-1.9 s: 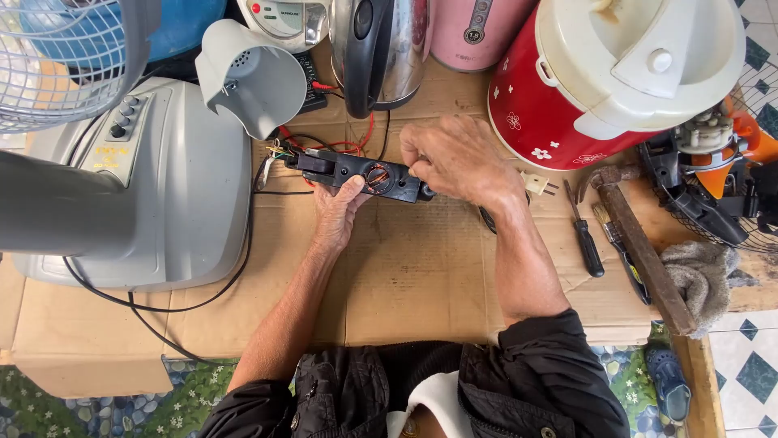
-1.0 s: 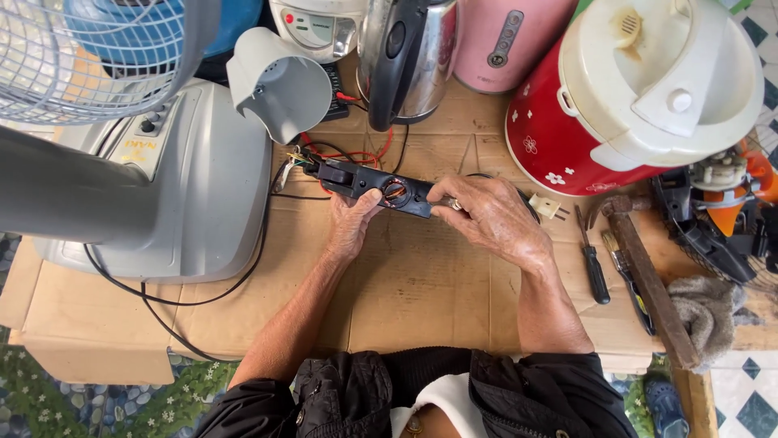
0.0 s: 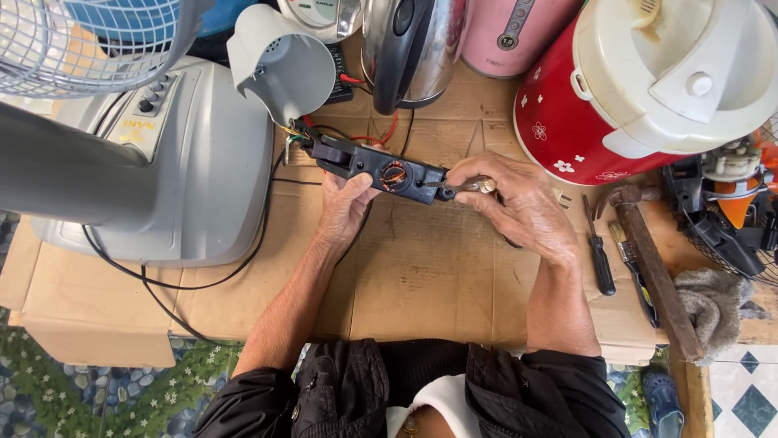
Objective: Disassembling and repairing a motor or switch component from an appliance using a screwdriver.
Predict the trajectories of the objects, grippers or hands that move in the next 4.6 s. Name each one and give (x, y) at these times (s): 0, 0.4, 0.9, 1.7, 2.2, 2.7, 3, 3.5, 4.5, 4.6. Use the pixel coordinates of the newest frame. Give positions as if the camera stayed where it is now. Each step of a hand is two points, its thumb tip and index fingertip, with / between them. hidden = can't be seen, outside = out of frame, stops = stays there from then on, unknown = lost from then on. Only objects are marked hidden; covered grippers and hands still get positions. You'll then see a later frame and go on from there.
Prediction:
black plastic switch housing with orange dial: (378, 169) (374, 168) (381, 169) (391, 176) (392, 176) (393, 176) (394, 178) (400, 180) stops
clear-handled screwdriver: (472, 186) (475, 183) (459, 194) (469, 215) (456, 215) (459, 211) (470, 217) (481, 229) (434, 218) (434, 217)
left hand: (377, 176)/(361, 146) (370, 177)/(353, 144) (377, 179)/(356, 148) (396, 189)/(371, 153) (392, 189)/(370, 161) (392, 187)/(370, 159) (395, 190)/(373, 161) (419, 195)/(401, 165) stops
right hand: (456, 195)/(453, 182) (453, 190)/(455, 176) (441, 195)/(435, 187) (470, 221)/(471, 209) (467, 230)/(473, 216) (470, 230)/(478, 227) (475, 223)/(474, 223) (483, 237)/(485, 228) (434, 221)/(436, 209) (432, 220)/(435, 209)

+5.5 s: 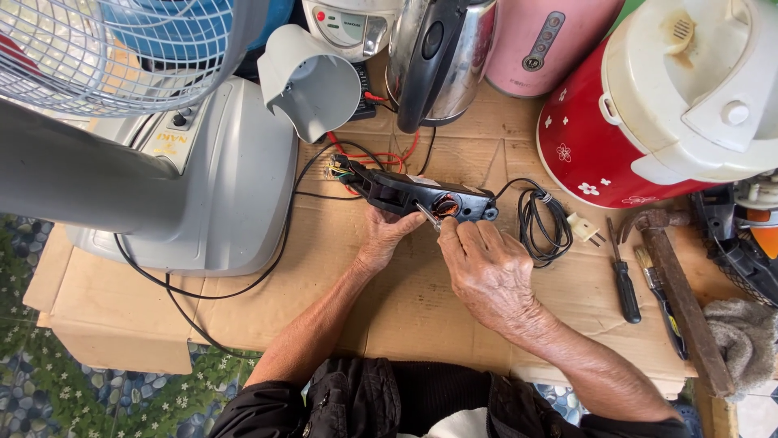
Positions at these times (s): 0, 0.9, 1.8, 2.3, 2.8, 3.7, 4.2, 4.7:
clear-handled screwdriver: (439, 226) (451, 230) (434, 222) (444, 231) (488, 236) (508, 243) (486, 242) (485, 236)
right hand: (448, 238)/(449, 227) (443, 237)/(461, 231) (439, 236)/(450, 240) (438, 234)/(453, 240) (505, 241)/(503, 237) (503, 242)/(509, 240) (485, 242)/(502, 251) (489, 245)/(502, 253)

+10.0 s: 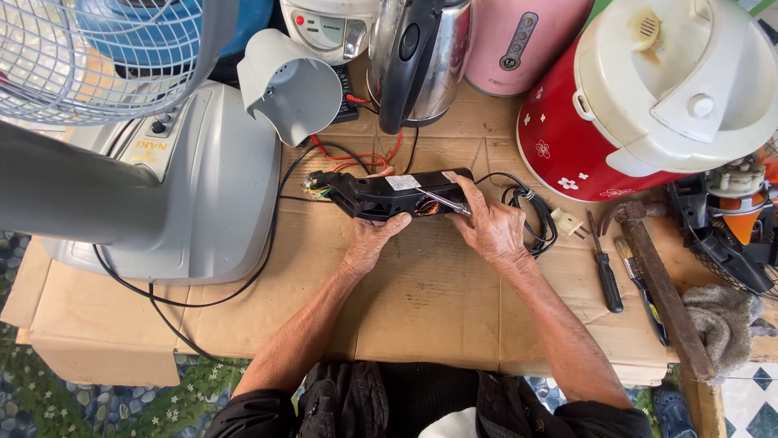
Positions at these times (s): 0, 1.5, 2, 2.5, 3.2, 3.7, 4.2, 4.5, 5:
black plastic switch housing with orange dial: (397, 196) (397, 179) (401, 189) (403, 206) (401, 205) (407, 202) stops
clear-handled screwdriver: (458, 208) (501, 210) (563, 252) (586, 281) (588, 260) (595, 277) stops
left hand: (413, 217)/(389, 185) (397, 201)/(405, 187) (391, 203)/(382, 186) (391, 201)/(386, 178) (390, 207)/(386, 181) (401, 205)/(394, 176) (413, 212)/(401, 175) (410, 216)/(399, 176) (414, 219)/(402, 176)
right hand: (450, 211)/(456, 175) (511, 227)/(508, 221) (568, 258)/(570, 252) (580, 286)/(590, 275) (578, 262)/(586, 258) (452, 222)/(458, 219) (440, 217)/(448, 204) (436, 217)/(448, 211) (444, 213)/(453, 219)

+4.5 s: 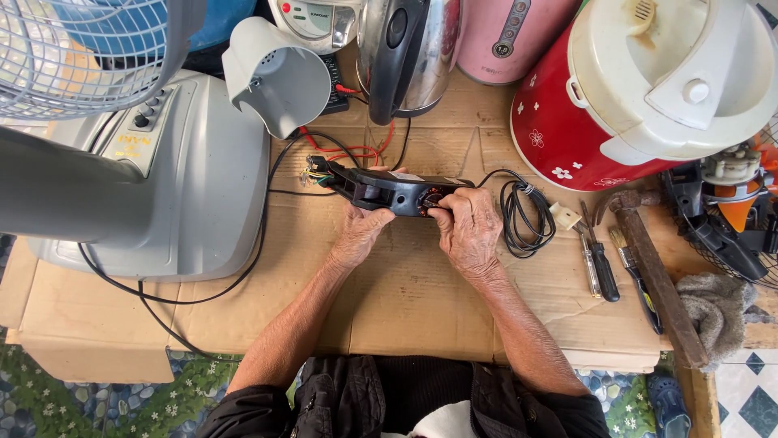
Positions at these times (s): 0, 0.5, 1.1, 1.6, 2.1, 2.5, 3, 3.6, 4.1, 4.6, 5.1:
clear-handled screwdriver: (591, 265) (591, 265) (591, 265) (591, 265) (591, 265) (591, 265) (591, 265) (591, 269) (591, 271) (594, 299) (435, 251)
left hand: (402, 208)/(390, 166) (406, 210)/(393, 166) (398, 195)/(385, 165) (388, 195)/(381, 171) (387, 194)/(380, 166) (380, 196)/(382, 163) (371, 189)/(381, 165) (362, 188)/(379, 168) (357, 182)/(373, 168) (359, 187)/(369, 176) (365, 180)/(368, 174)
right hand: (428, 208)/(441, 201) (436, 204)/(445, 209) (433, 203)/(422, 194) (425, 203)/(430, 188) (423, 207)/(429, 192) (422, 208)/(428, 194) (414, 222)/(422, 185) (565, 259)/(577, 243) (581, 280)/(597, 276) (585, 310)/(586, 296) (436, 256)/(440, 246)

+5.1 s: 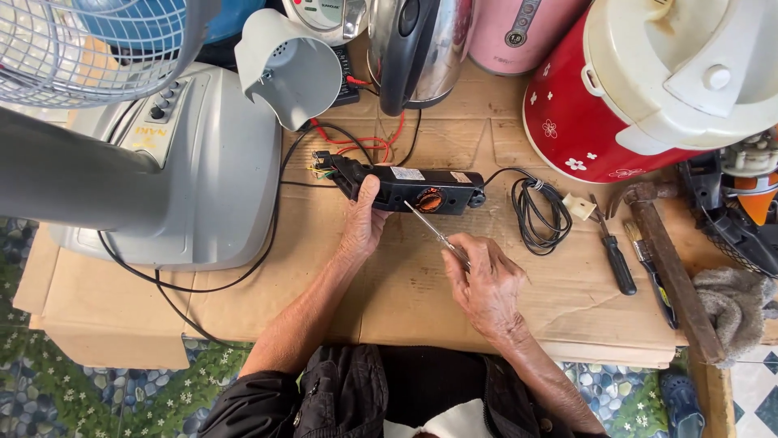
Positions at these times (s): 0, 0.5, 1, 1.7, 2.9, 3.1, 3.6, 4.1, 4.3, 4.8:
clear-handled screwdriver: (446, 242) (434, 237) (426, 229) (427, 220) (423, 217) (420, 218) (420, 220) (419, 223) (419, 222) (404, 230)
right hand: (447, 249)/(451, 238) (433, 241)/(436, 233) (427, 232)/(433, 230) (431, 225)/(436, 223) (427, 221)/(432, 219) (424, 229)/(425, 225) (423, 225)/(433, 230) (422, 234)/(429, 234) (420, 236)/(426, 230) (410, 249)/(408, 236)

